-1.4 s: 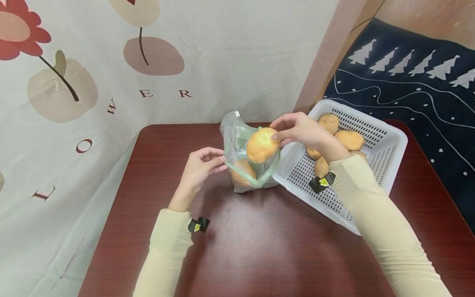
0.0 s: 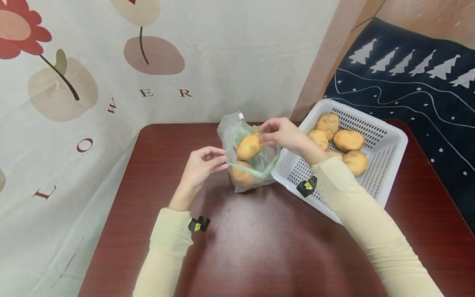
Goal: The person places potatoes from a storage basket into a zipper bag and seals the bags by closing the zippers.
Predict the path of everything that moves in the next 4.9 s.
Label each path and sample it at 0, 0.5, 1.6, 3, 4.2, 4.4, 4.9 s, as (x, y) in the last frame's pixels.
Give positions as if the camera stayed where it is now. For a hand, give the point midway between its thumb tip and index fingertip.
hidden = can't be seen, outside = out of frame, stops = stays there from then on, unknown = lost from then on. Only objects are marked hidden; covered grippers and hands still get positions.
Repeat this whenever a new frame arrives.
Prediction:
yellow oval potato: (250, 146) (231, 147) stops
large speckled potato: (334, 156) (334, 156) (334, 156) (334, 156) (322, 170) (321, 170) (322, 164)
left hand: (218, 157) (217, 157) (206, 158) (200, 157) stops
right hand: (254, 136) (258, 133) (295, 123) (328, 141) (320, 158) (319, 159) (322, 155)

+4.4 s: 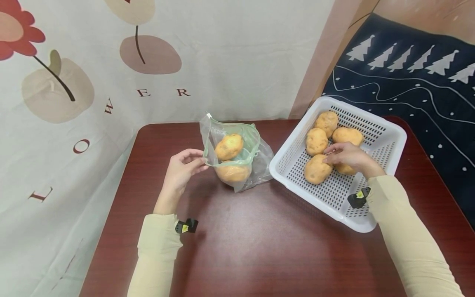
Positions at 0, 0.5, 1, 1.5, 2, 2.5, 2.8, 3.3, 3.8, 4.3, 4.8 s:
large speckled potato: (318, 169) (319, 164) (320, 148) (302, 134) (282, 132) (264, 134) (252, 137) (242, 138) (236, 137) (230, 146) (225, 154)
tan oval potato: (233, 172) (233, 172) (233, 172) (233, 172) (233, 172) (233, 172) (233, 172) (237, 170) (233, 170) (231, 175) (227, 179)
left hand: (198, 157) (199, 157) (200, 157) (201, 157) (201, 158) (205, 157) (207, 157) (207, 152) (209, 148) (206, 155) (207, 153)
right hand: (318, 157) (321, 153) (323, 137) (305, 123) (284, 121) (265, 122) (252, 126) (241, 127) (236, 128) (231, 140) (230, 146)

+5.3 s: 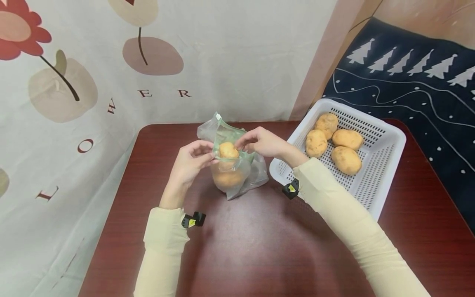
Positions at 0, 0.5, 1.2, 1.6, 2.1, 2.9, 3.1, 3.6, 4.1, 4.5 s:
left hand: (208, 152) (199, 156) (191, 157) stops
right hand: (235, 147) (240, 145) (271, 133) (295, 126) (321, 126) (324, 136) (325, 137) (322, 139) (319, 138) (318, 139)

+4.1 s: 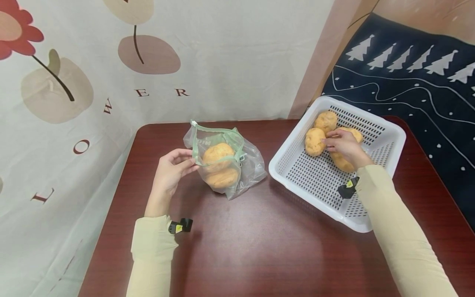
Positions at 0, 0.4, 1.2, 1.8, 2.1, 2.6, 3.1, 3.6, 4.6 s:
yellow dimpled potato: (315, 142) (314, 141) (312, 143) (311, 143) (311, 144) (312, 143) (318, 131) (295, 114) (250, 129)
left hand: (187, 157) (187, 157) (188, 157) (189, 152) (190, 149) (189, 142) (191, 138) (193, 138) (203, 133)
right hand: (318, 137) (317, 138) (314, 140) (313, 138) (313, 138) (315, 135) (322, 123) (299, 106) (251, 120)

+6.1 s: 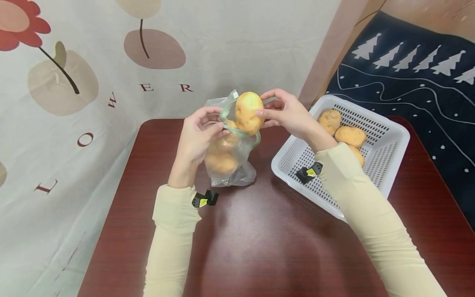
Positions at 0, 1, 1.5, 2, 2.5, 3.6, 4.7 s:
clear zipper bag with green seal: (230, 146) (238, 149) (240, 152) (236, 156) (231, 158) (231, 155) (226, 158)
yellow dimpled potato: (249, 113) (248, 115) (244, 121) (233, 134) (231, 137) (239, 133) (235, 131)
tan oval potato: (221, 163) (232, 164) (234, 169) (230, 172) (222, 174) (218, 173) (216, 180)
left hand: (217, 119) (213, 125) (210, 136) (209, 144) (207, 144) (207, 136) (216, 135)
right hand: (251, 106) (250, 109) (246, 114) (235, 127) stops

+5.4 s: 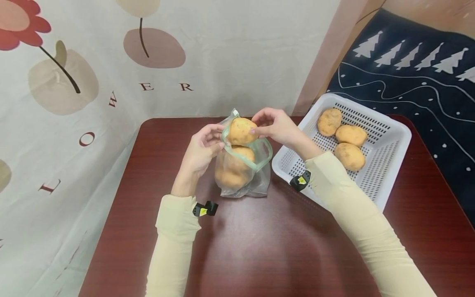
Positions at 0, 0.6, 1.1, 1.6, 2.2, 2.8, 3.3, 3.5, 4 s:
clear zipper bag with green seal: (242, 159) (238, 161) (234, 162) stops
yellow dimpled potato: (242, 132) (233, 137) (227, 138) (223, 138) (222, 137) (229, 138) (238, 143) (238, 143) (244, 148)
left hand: (218, 137) (210, 142) (203, 143) (200, 144) (201, 145) (197, 147) (196, 148) (198, 149) (194, 150)
right hand: (245, 127) (236, 134) (229, 134) (224, 134) (223, 133) (231, 133) (240, 139) (241, 140) (249, 139)

